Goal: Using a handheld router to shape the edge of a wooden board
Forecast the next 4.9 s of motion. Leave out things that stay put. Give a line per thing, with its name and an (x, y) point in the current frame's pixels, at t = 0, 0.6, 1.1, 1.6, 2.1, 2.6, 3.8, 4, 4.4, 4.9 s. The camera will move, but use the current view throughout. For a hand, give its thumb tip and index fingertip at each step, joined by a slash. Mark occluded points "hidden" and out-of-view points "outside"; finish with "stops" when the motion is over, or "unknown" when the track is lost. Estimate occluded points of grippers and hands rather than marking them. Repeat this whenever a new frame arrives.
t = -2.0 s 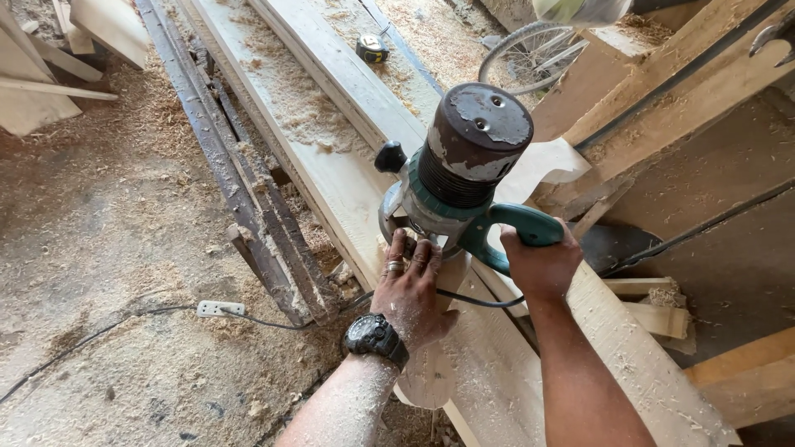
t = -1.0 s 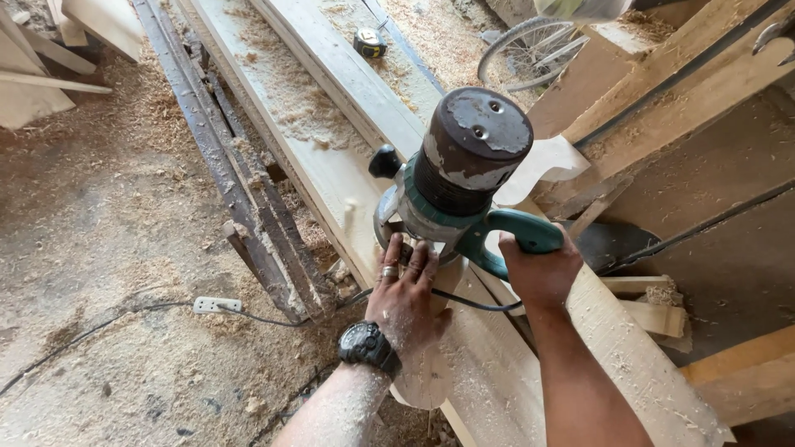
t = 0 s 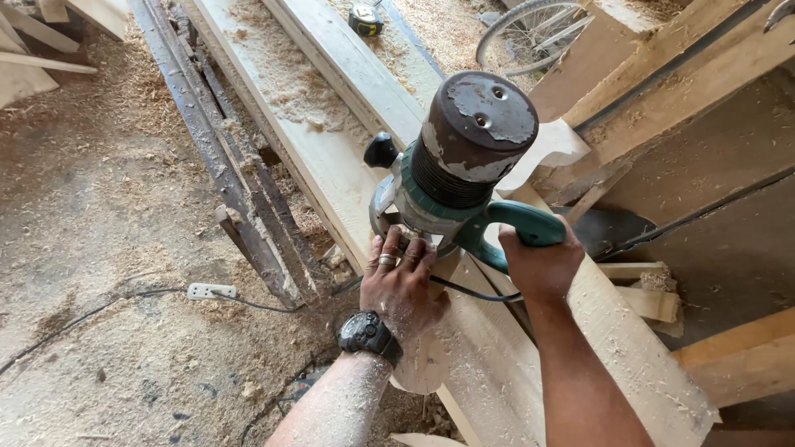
green and brown handheld router: (455, 166) (453, 168) (452, 168) (450, 169) (455, 162) (463, 146) (461, 138) (459, 141) stops
left hand: (441, 295)/(432, 246) (441, 290)/(433, 248) (439, 291)/(431, 251) (439, 286)/(430, 253) (444, 297)/(434, 245) (454, 303)/(439, 237) (459, 296)/(439, 229) stops
right hand: (508, 227)/(529, 235) (506, 227)/(526, 237) (505, 228)/(526, 235) (505, 231)/(524, 236) (512, 221)/(530, 230) (520, 206)/(537, 215) stops

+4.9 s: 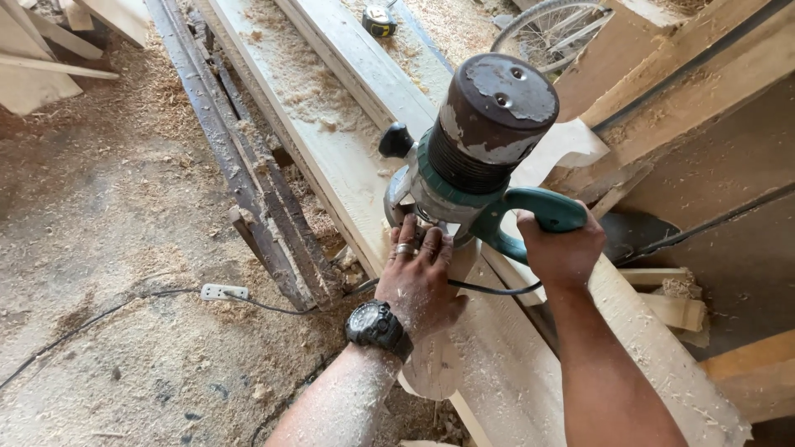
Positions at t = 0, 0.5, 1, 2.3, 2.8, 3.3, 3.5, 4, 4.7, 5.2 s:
green and brown handheld router: (470, 149) (472, 145) (472, 150) (468, 159) stops
left hand: (468, 302)/(450, 239) (468, 298)/(450, 233) (464, 304)/(450, 239) (458, 303)/(447, 248) (456, 304)/(446, 252) stops
right hand: (529, 212)/(547, 217) (529, 209)/(547, 214) (530, 212)/(546, 218) (525, 222)/(543, 230) (526, 224)/(543, 232) (524, 227)/(543, 233) (524, 228)/(543, 235) (526, 229)/(542, 239) (523, 231)/(539, 243) (524, 230)/(541, 236)

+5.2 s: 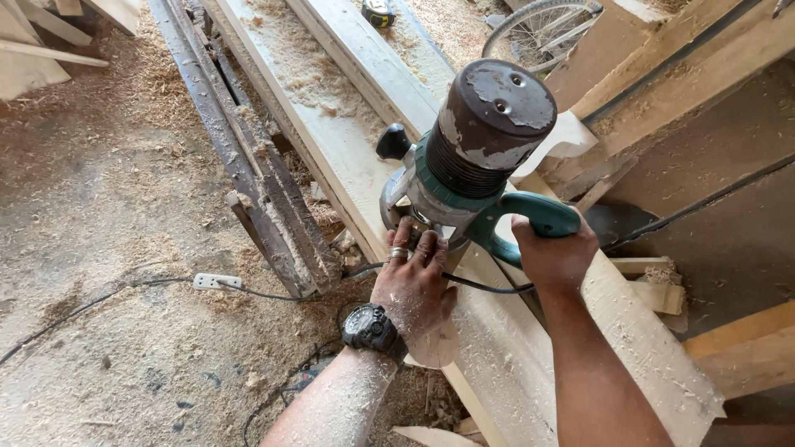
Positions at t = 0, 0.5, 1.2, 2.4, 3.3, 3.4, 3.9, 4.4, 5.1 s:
green and brown handheld router: (468, 154) (466, 155) (462, 160) (459, 157) (459, 160) (459, 160) (453, 164) (457, 158) (453, 163)
left hand: (453, 290)/(444, 243) (454, 287)/(445, 245) (450, 281)/(440, 249) (440, 281)/(436, 249) (443, 280)/(436, 249) (440, 278)/(434, 252) (444, 279)/(434, 254) stops

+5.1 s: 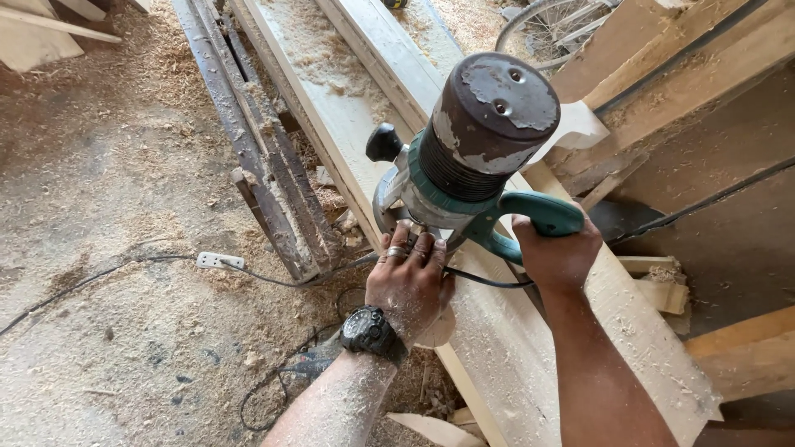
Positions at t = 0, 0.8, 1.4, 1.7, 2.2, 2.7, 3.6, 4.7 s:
left hand: (451, 276)/(443, 245) (435, 276)/(436, 266) (453, 281)/(447, 241) stops

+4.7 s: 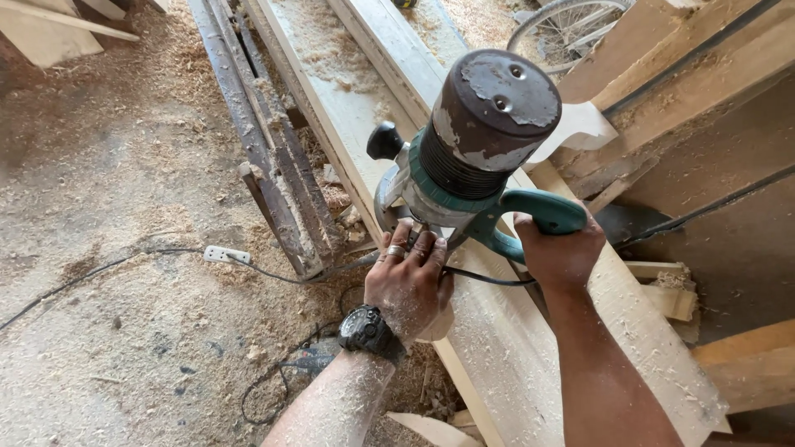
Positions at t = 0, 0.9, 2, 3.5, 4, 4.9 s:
green and brown handheld router: (466, 150) (467, 150) (463, 160) (462, 164) stops
left hand: (450, 271)/(446, 241) (452, 268)/(445, 244) (451, 268)/(441, 253) (445, 266)/(436, 272) (447, 264)/(438, 273) (452, 265)/(434, 279)

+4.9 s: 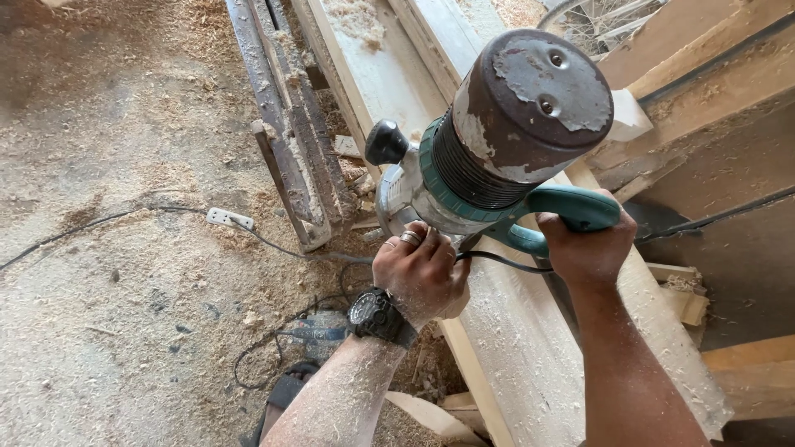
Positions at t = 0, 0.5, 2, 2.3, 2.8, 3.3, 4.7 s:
green and brown handheld router: (487, 148) (489, 149) (499, 138) (497, 139) (492, 140) stops
left hand: (468, 250)/(446, 262) (463, 248)/(440, 263) (457, 251)/(448, 245) (453, 251)/(445, 250) (453, 246)/(444, 252) (454, 247)/(444, 253) (462, 246)/(450, 255)

